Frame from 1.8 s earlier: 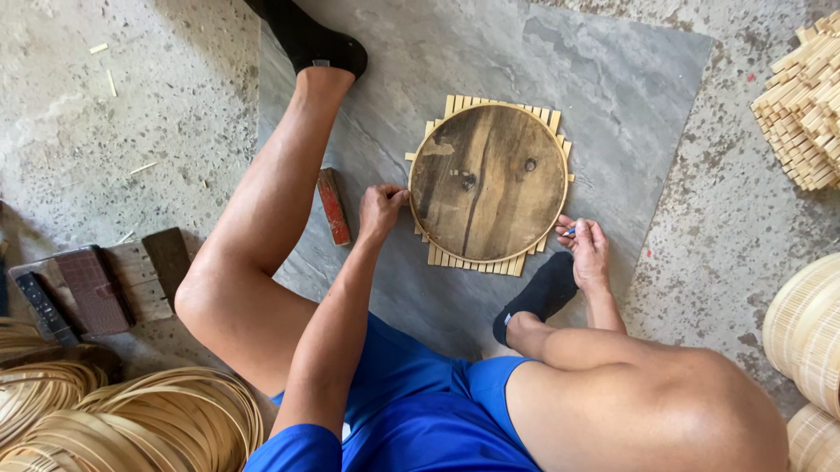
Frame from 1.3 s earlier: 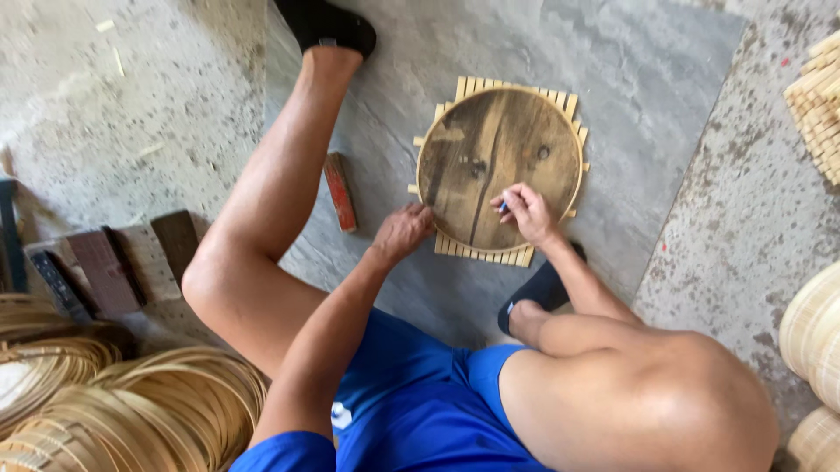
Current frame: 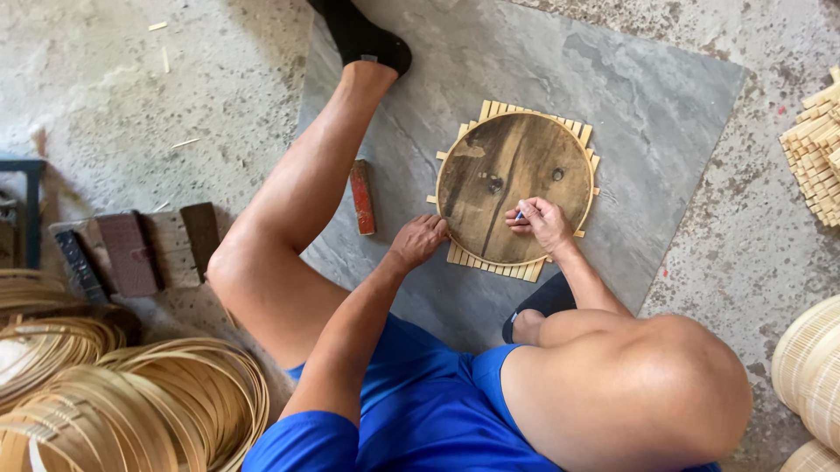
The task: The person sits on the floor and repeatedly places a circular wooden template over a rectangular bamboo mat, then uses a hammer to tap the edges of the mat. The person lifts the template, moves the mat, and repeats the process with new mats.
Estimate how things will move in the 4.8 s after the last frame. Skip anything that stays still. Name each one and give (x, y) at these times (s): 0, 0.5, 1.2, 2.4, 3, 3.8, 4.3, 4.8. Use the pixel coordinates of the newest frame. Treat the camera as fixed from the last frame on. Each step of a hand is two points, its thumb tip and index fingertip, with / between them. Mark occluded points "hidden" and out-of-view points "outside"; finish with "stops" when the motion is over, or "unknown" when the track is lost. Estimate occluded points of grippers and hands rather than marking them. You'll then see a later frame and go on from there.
small blue marking pen: (520, 215) (525, 219) (592, 239) (612, 240) (606, 234) (612, 227) (607, 229) (620, 233)
left hand: (447, 238)/(440, 230) (426, 212)/(422, 211) (427, 177)/(423, 178) (426, 179)/(423, 180) (424, 189)/(422, 190) (443, 190)/(439, 190) (442, 183)/(437, 179) (531, 236)/(550, 167)
right hand: (523, 201)/(516, 209) (531, 206)/(524, 212) (590, 236)/(587, 229) (606, 235)/(602, 233) (605, 233)/(602, 231) (603, 225)/(609, 223) (605, 229)/(607, 227) (631, 229)/(627, 229)

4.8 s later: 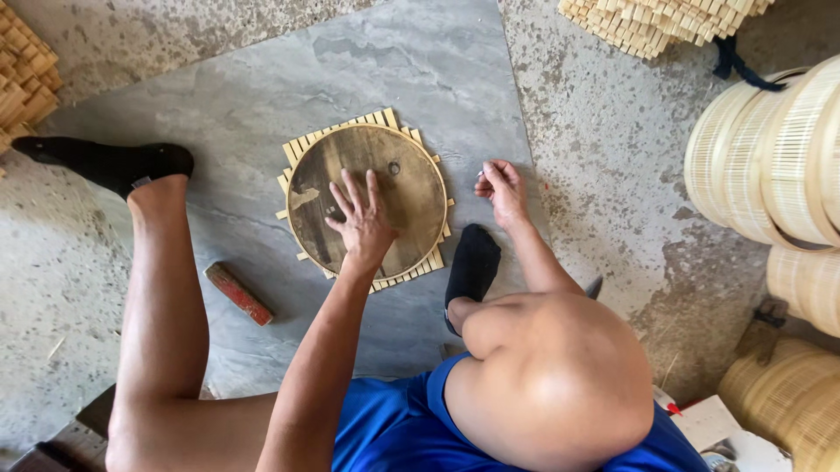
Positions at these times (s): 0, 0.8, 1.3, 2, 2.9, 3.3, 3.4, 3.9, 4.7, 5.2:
small blue marking pen: (482, 174) (453, 148) (277, 184) hidden hidden hidden hidden (444, 156) (383, 239) (350, 285)
left hand: (401, 236)/(370, 172) (404, 230)/(366, 172) (389, 207)/(371, 170) (395, 203)/(381, 167) (387, 206)/(374, 164) (405, 227)/(371, 168) (408, 231)/(370, 169) (408, 236)/(373, 170) (392, 206)/(374, 166) (381, 202)/(357, 163)
right hand: (486, 165)/(485, 166) (453, 138)/(453, 139) (282, 188)/(280, 181) (277, 183)/(280, 186) (303, 145)/(297, 149) (377, 113)/(376, 110) (398, 120)/(398, 115) (446, 159)/(447, 155) (419, 256)/(420, 245) (351, 284)/(352, 282)

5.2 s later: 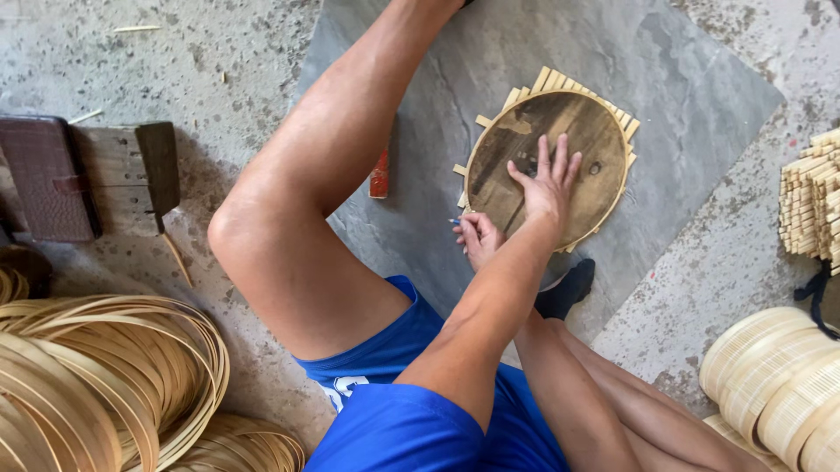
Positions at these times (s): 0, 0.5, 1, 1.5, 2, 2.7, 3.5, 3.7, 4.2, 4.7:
small blue marking pen: (457, 222) (455, 206) (442, 213) (507, 266) (453, 201) (472, 176) (472, 201) (473, 211) (531, 233) (587, 255)
left hand: (557, 194)/(579, 151) (562, 192)/(585, 148) (551, 205)/(580, 148) (502, 181)/(515, 130) (557, 192)/(577, 147) (565, 193)/(589, 150) (564, 193)/(588, 152) (563, 189)/(589, 147) (562, 189)/(599, 150) (564, 196)/(606, 150)
right hand: (463, 223)/(459, 220) (455, 214)/(451, 203) (443, 223)/(455, 211) (573, 223)/(604, 188) (454, 204)/(457, 197) (468, 181)/(468, 176) (467, 211)/(469, 206) (471, 225)/(471, 218) (519, 270)/(517, 260) (595, 266)/(587, 263)

